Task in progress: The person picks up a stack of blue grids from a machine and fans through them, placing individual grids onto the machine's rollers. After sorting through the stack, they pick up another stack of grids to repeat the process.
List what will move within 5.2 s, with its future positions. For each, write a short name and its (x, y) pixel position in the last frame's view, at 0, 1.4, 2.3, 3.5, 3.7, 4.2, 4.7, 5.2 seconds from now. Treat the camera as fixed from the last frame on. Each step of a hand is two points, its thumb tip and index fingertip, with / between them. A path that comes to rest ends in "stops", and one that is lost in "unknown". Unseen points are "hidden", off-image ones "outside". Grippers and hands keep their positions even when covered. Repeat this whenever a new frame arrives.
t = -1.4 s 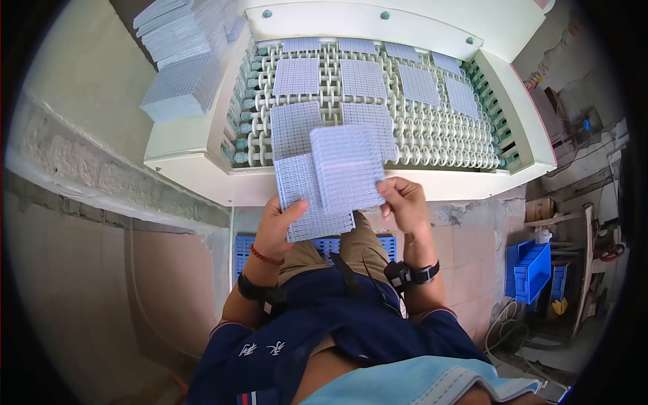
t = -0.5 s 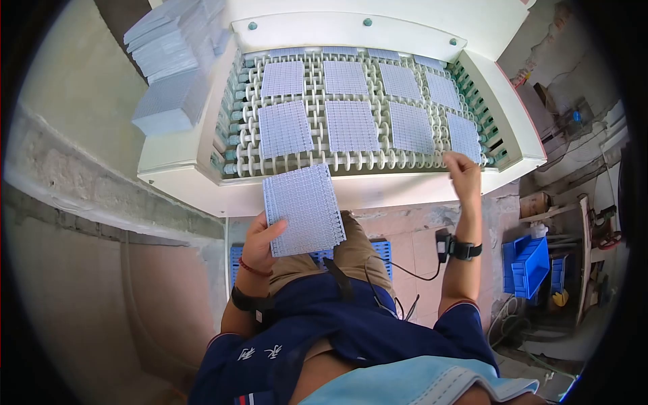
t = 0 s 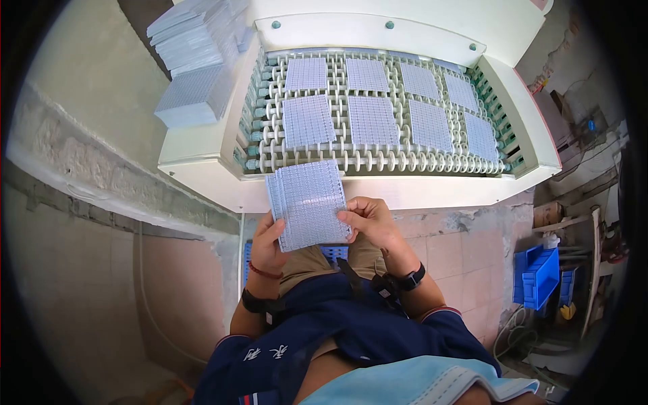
stack of blue grids: (309, 206) (291, 208) (308, 192) (321, 205) (328, 207) (324, 205) (328, 199) (326, 199)
blue grid sheet: hidden (388, 164) (313, 129) stops
blue grid sheet: hidden (389, 163) (364, 149) (386, 126) stops
blue grid sheet: hidden hidden hidden (427, 138) (427, 136) (414, 91) stops
blue grid sheet: hidden hidden hidden (482, 148) (459, 106) stops
left hand: (285, 220)/(291, 200) (268, 230)/(280, 206) (294, 216)/(297, 193) (310, 220)/(313, 200) (308, 222)/(316, 200) (302, 225)/(313, 202) (301, 212)/(315, 199) (298, 216)/(314, 204)
right hand: (340, 216)/(339, 217) (413, 184)/(409, 190) (403, 170)/(408, 171) (489, 168)/(494, 171) (445, 161)/(452, 150) (416, 165)/(427, 155) (354, 217)/(354, 220) (362, 213)/(359, 218)

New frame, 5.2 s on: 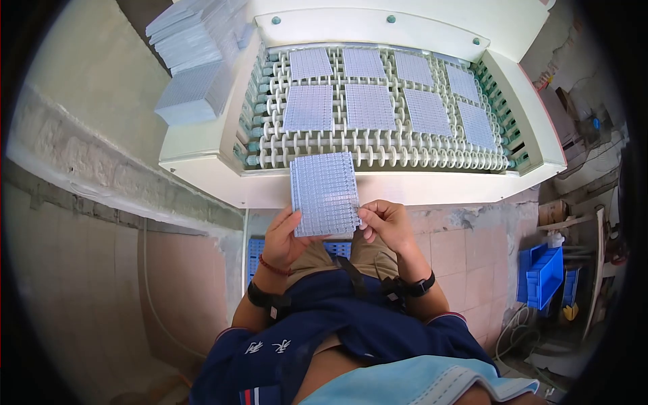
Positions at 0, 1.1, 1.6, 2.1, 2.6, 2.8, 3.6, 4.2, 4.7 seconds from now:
stack of blue grids: (325, 194) (291, 198) (291, 196) (294, 194) (306, 195) (304, 196) (311, 198) (304, 201) (322, 175)
blue grid sheet: hidden (368, 163) (304, 132) stops
blue grid sheet: hidden hidden hidden (356, 146) (378, 132) (378, 132) (378, 132) (373, 116) (358, 102)
blue grid sheet: hidden hidden hidden (357, 146) (437, 136) (464, 127) (421, 113) stops
blue grid sheet: hidden hidden hidden (372, 145) (441, 137) (465, 128) (481, 138) (468, 124) (468, 124)
left hand: (297, 212)/(314, 200) (267, 221)/(280, 200) (273, 220)/(279, 199) (281, 210)/(288, 193) (291, 213)/(299, 197) (289, 213)/(297, 197) (293, 213)/(303, 199) (276, 222)/(295, 204) (298, 191)/(312, 183)
right hand: (362, 209)/(359, 214) (401, 185)/(398, 188) (342, 183)/(342, 186) (408, 155)/(407, 165) (468, 148)/(472, 156) (486, 142)/(484, 150) (499, 149)/(501, 151) (362, 150)/(374, 132) (346, 194)/(345, 202)

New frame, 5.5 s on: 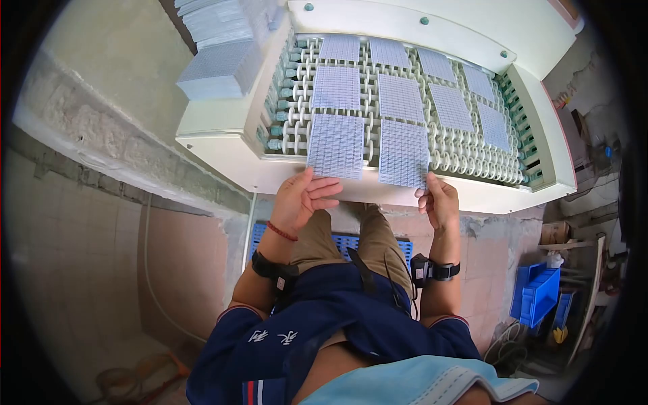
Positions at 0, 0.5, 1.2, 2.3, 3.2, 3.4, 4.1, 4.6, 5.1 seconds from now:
stack of blue grids: hidden hidden (188, 76) (216, 76) (339, 187) (342, 185) (358, 191) (340, 197) (310, 209)
blue grid sheet: (335, 146) (339, 79) stops
blue grid sheet: (403, 154) (398, 92) stops
blue grid sheet: hidden hidden hidden hidden (372, 175) (451, 120) (445, 100) stops
blue grid sheet: hidden hidden hidden hidden (372, 173) (451, 120) (492, 118) stops
left hand: (307, 170)/(326, 173) (299, 180)/(318, 179) (233, 116)/(223, 100) (247, 141)/(221, 121) (328, 183)/(333, 168) (323, 183)/(331, 168) (335, 198)/(340, 179) (325, 201)/(330, 182) (284, 217)/(302, 193)
right hand: (432, 173)/(422, 184) (448, 186)/(435, 195) (305, 118)/(319, 63) (268, 91)/(287, 42) (405, 179)/(403, 182) (466, 139)/(463, 144) (496, 149)/(496, 149) (376, 201)/(375, 207) (434, 179)/(430, 182)

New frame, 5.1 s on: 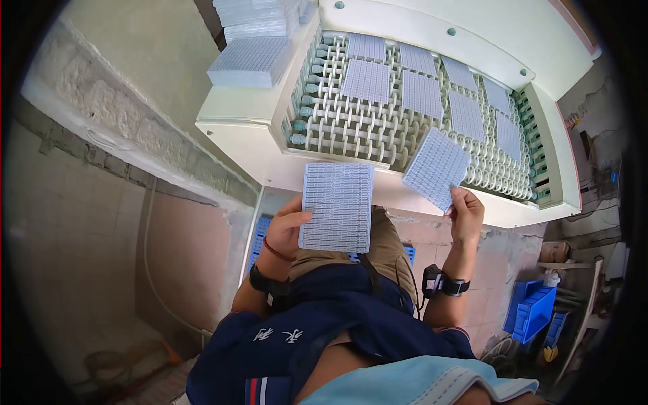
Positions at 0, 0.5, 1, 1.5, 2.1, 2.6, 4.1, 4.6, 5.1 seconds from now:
stack of blue grids: (336, 208) (337, 210) (369, 188) (368, 195) (369, 198) (366, 201) (357, 196) (355, 205) (347, 198)
blue grid sheet: (434, 169) (363, 131) (382, 79) stops
blue grid sheet: (438, 169) (383, 135) (437, 96) stops
blue grid sheet: hidden hidden hidden (491, 153) (482, 118) stops
blue grid sheet: hidden hidden hidden (506, 156) (522, 138) stops
blue grid sheet: hidden hidden hidden (484, 152) (531, 176) (412, 194) (446, 180) (404, 167) (367, 134)
left hand: (307, 214)/(326, 191) (313, 219)/(323, 192) (351, 197)/(355, 176) (352, 200)/(355, 181) (348, 202)/(354, 184) (346, 203)/(356, 185) (329, 195)/(344, 182) (313, 193)/(337, 186) (309, 192)/(331, 184)
right hand: (453, 188)/(448, 191) (409, 145)/(405, 148) (422, 190)/(422, 189) (492, 169)/(489, 173) (536, 195)/(533, 199) (421, 202)/(415, 206) (436, 204)/(431, 205) (416, 191)/(411, 193) (397, 189)/(386, 197)

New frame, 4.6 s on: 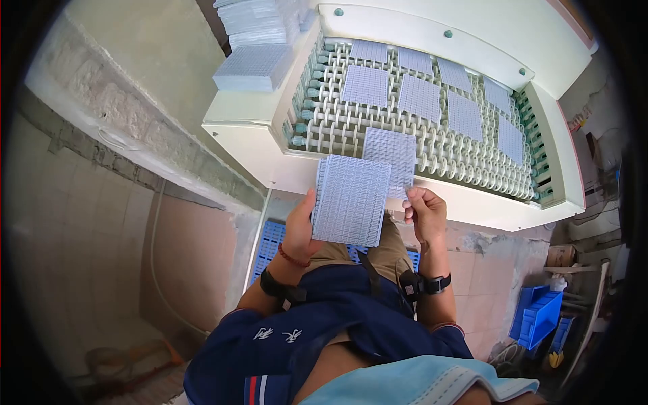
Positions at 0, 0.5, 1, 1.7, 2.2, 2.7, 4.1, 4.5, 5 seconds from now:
stack of blue grids: (350, 200) (342, 195) (343, 194) (342, 195) (333, 193) (336, 196) (349, 194) stops
blue grid sheet: (390, 159) (352, 128) stops
blue grid sheet: hidden hidden hidden hidden (352, 187) (422, 141) (414, 116) stops
blue grid sheet: hidden hidden hidden hidden (353, 187) (426, 140) (460, 130) stops
blue grid sheet: hidden hidden hidden hidden (344, 188) (419, 139) (523, 156) (491, 150) (491, 150)
left hand: (311, 190)/(334, 183) (307, 189)/(328, 182) (315, 190)/(331, 180) (315, 192)/(328, 180) (313, 191)/(324, 180) (314, 192)/(325, 183) (331, 203)/(337, 185) (337, 203)/(342, 186) (337, 201)/(343, 187)
right hand: (412, 190)/(408, 191) (393, 187)/(383, 195) (372, 211)/(372, 218) (371, 217)/(373, 220) (389, 208)/(386, 212) (457, 160)/(453, 168) (535, 175)/(534, 177) (471, 185)/(470, 184) (380, 216)/(380, 221)

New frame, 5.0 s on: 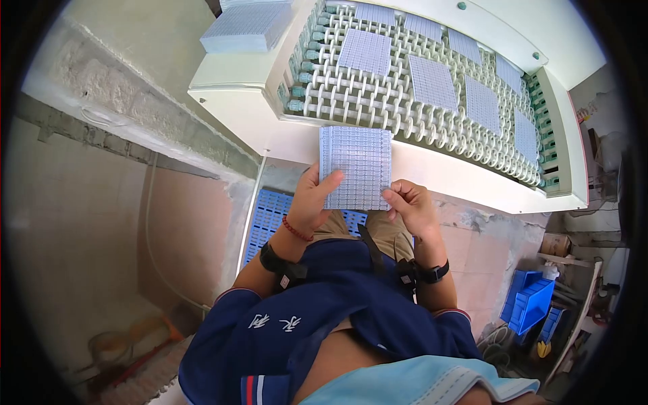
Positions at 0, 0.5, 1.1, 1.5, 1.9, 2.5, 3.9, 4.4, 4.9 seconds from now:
stack of blue grids: (355, 168) (352, 166) (351, 166) (343, 162) (355, 169) (351, 167) hidden (355, 167) (365, 168)
blue grid sheet: hidden hidden hidden (390, 152) (427, 134) (354, 90) stops
blue grid sheet: hidden hidden hidden hidden hidden hidden (478, 116) (524, 144) (526, 139)
right hand: (385, 191)/(384, 196) (388, 187)/(385, 191) (387, 191)/(385, 195) (422, 181)/(418, 184) (453, 169)/(446, 171) (400, 148)/(391, 150) (494, 149)/(487, 153) (539, 164)/(536, 168) (419, 194)/(417, 192)

